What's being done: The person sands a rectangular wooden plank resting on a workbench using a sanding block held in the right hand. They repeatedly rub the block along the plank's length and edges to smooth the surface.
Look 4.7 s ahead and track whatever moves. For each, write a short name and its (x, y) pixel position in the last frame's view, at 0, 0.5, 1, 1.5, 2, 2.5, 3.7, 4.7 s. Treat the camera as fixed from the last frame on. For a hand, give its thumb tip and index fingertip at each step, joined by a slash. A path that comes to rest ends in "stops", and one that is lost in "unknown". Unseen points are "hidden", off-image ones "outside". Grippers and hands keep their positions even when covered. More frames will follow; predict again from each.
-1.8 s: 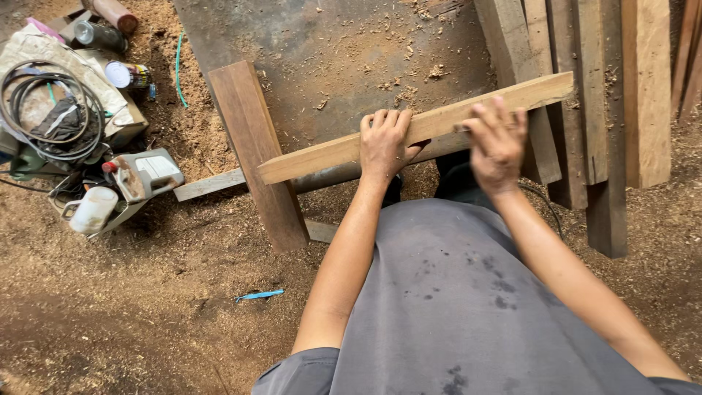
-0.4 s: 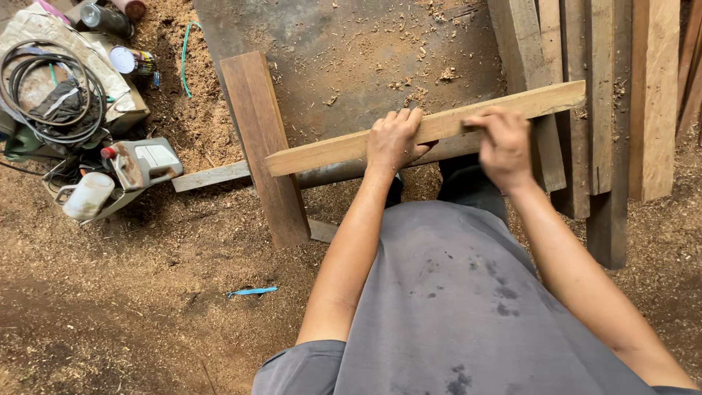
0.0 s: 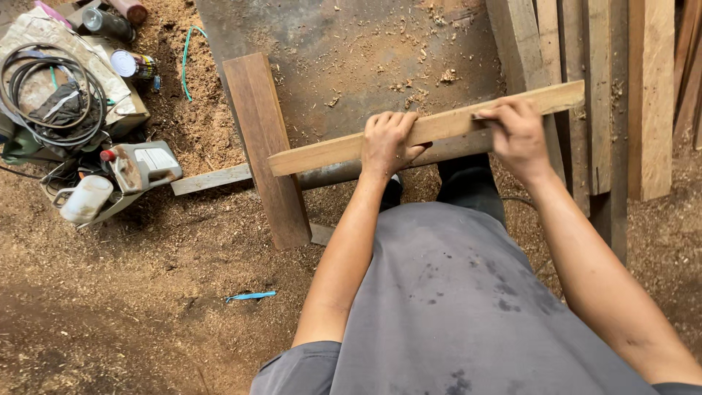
long light wooden plank: (429, 127) (427, 124) (422, 119) (419, 121) (419, 123) (420, 122) (414, 124) (421, 124)
small dark sanding block: (484, 118) (495, 107) (470, 103) (439, 114) (426, 118) (445, 117) (421, 126) (422, 122)
left hand: (425, 146)/(414, 115) (427, 142)/(413, 113) (421, 133)/(408, 110) (423, 134)/(410, 112) (425, 130)/(411, 110) (414, 139)/(403, 112) (419, 131)/(402, 111) (418, 135)/(405, 111)
right hand: (494, 119)/(482, 114) (501, 107)/(491, 101) (470, 106)/(468, 100) (440, 116)/(442, 109) (442, 124)/(435, 115) (454, 121)/(444, 112) (432, 135)/(421, 130) (431, 126)/(419, 119)

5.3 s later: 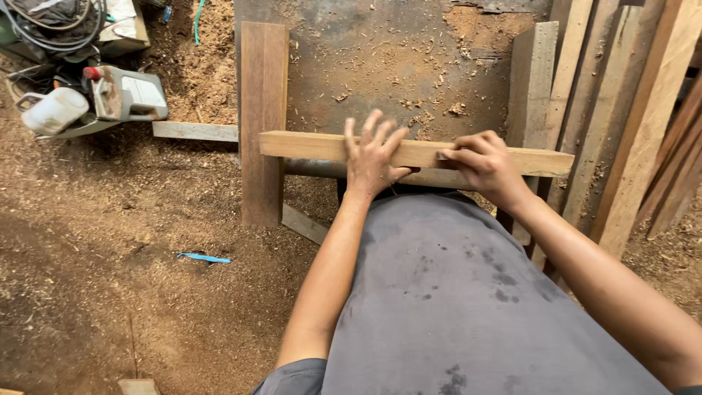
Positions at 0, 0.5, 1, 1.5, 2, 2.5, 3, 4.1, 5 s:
long light wooden plank: (417, 154) (425, 153) (424, 151) (425, 151) (427, 153) (424, 152) (425, 150) (443, 157) (436, 155)
small dark sanding block: (448, 157) (443, 153) (427, 149) (471, 158) (467, 162) (449, 155) (454, 152) (538, 167) (490, 164)
left hand: (410, 175)/(404, 131) (398, 171)/(391, 123) (390, 165)/(389, 129) (386, 167)/(388, 131) (384, 164)/(387, 131) (382, 164)/(386, 132) (384, 164)/(387, 129) (451, 176)/(463, 139) (401, 180)/(409, 123)
right hand: (454, 164)/(444, 151) (448, 158)/(439, 149) (431, 150)/(425, 143) (478, 170)/(470, 141) (473, 173)/(469, 142) (452, 169)/(451, 135) (456, 164)/(458, 129) (543, 168)/(540, 153) (505, 176)/(492, 155)

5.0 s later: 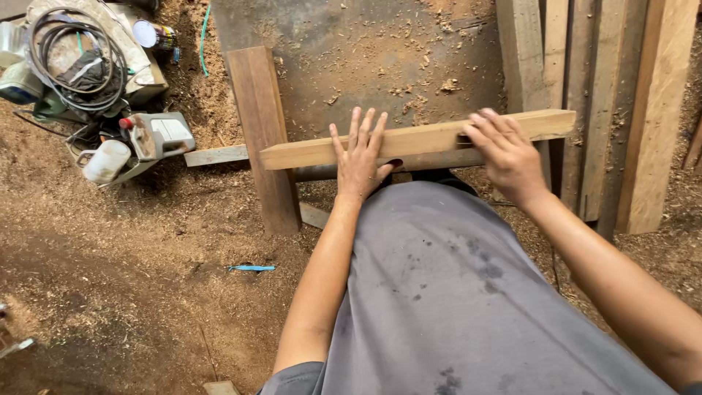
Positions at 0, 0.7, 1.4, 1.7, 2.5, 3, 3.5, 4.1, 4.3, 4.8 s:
long light wooden plank: (419, 139) (431, 144) (426, 147) (428, 152) (429, 142) (416, 150) (419, 140) (428, 139) (433, 142) (424, 141)
small dark sanding block: (467, 137) (384, 152) (404, 152) (387, 158) (358, 157) (364, 157) (370, 148) (399, 143) (346, 151) (347, 152)
left hand: (393, 170)/(384, 116) (379, 166)/(373, 132) (367, 171)/(362, 138) (369, 171)/(357, 142) (368, 156)/(362, 134) (354, 166)/(343, 126) (354, 166)/(339, 115) (357, 166)/(346, 131) (355, 162)/(345, 135) (358, 158)/(341, 139)
right hand: (486, 145)/(467, 128) (405, 161)/(386, 146) (424, 158)/(400, 137) (408, 164)/(383, 145) (387, 169)/(359, 150) (393, 163)/(366, 147) (391, 157)/(370, 141) (404, 151)/(387, 132) (356, 166)/(339, 134) (360, 158)/(340, 144)

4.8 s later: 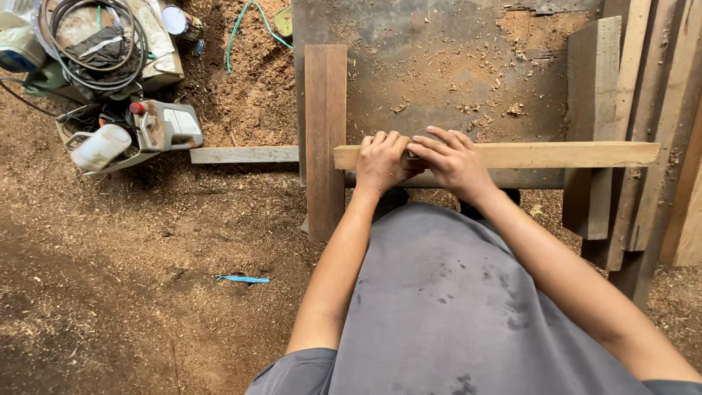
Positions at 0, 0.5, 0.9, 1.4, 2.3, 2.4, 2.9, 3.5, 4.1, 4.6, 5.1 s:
small dark sanding block: (417, 156) (419, 155) (420, 157) (423, 163) (454, 156) (444, 157) (441, 154) (441, 154) (466, 150) (455, 154) (449, 155)
left hand: (418, 165)/(407, 143) (413, 167)/(405, 146) (414, 164)/(405, 143) (406, 167)/(404, 144) (408, 170)/(402, 146) (405, 171)/(402, 145) (409, 167)/(405, 145) (413, 165)/(408, 142) (423, 163)/(419, 135) (427, 161)/(422, 136) (431, 162)/(421, 136)
right hand: (428, 164)/(413, 146) (438, 162)/(419, 144) (438, 167)/(419, 148) (413, 182)/(421, 138) (442, 173)/(459, 126) (431, 174)/(450, 125) (429, 170)/(444, 125) (443, 163)/(437, 146) (472, 159)/(465, 146) (454, 162)/(457, 152) (457, 164)/(452, 154)

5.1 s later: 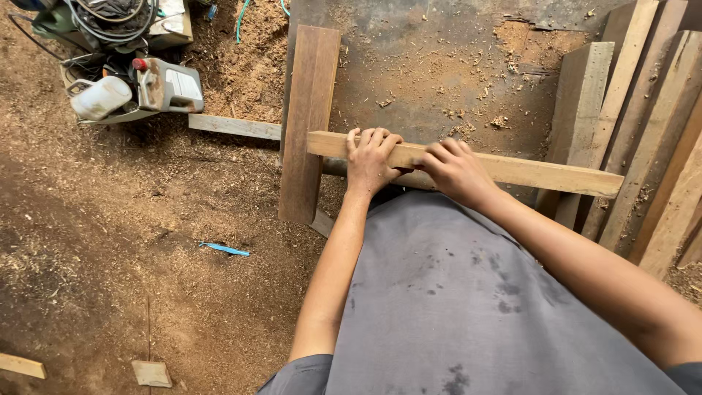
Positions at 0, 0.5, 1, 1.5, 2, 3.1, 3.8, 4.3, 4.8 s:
small dark sanding block: (421, 163) (433, 168) (426, 168) (425, 164) (412, 159) (444, 161) (398, 153) (357, 154) (348, 154)
left hand: (407, 168)/(400, 141) (400, 168)/(400, 142) (401, 167)/(401, 141) (403, 164)/(401, 142) (400, 164)/(399, 142) (401, 165)/(399, 138) (377, 169)/(366, 122) (352, 168)/(341, 128) (349, 166)/(320, 123)
right hand: (429, 174)/(424, 162) (434, 177)/(424, 166) (432, 177)/(424, 166) (427, 177)/(423, 162) (417, 175)/(404, 146) (451, 174)/(441, 144) (408, 163)/(398, 133) (368, 160)/(355, 146) (364, 163)/(343, 146)

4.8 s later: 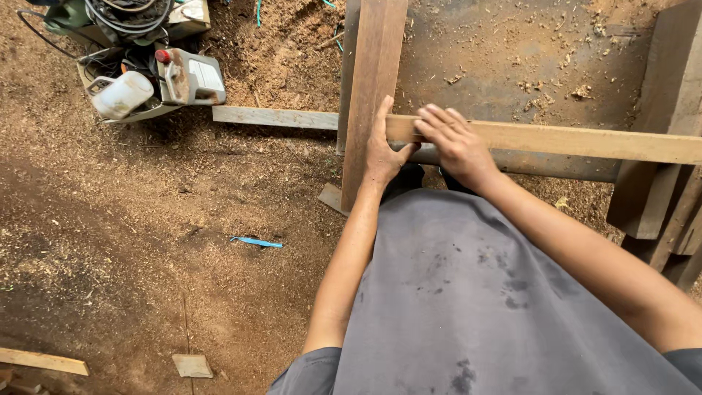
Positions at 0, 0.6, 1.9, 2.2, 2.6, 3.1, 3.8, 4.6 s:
small dark sanding block: (424, 129) (442, 131) (470, 140) (434, 133) (416, 131) (401, 131) (425, 142) (414, 142)
left hand: (415, 144)/(387, 98) (413, 146)/(382, 96) (420, 153)/(420, 106) (423, 147)/(420, 109) (421, 145)/(407, 95) (420, 139)/(397, 98) (405, 148)/(388, 103) (397, 144)/(394, 105)
right hand: (441, 138)/(420, 121) (458, 142)/(441, 125) (489, 152)/(467, 134) (454, 144)/(437, 126) (436, 142)/(417, 126) (426, 147)/(403, 128) (447, 154)/(424, 135) (433, 159)/(408, 140)

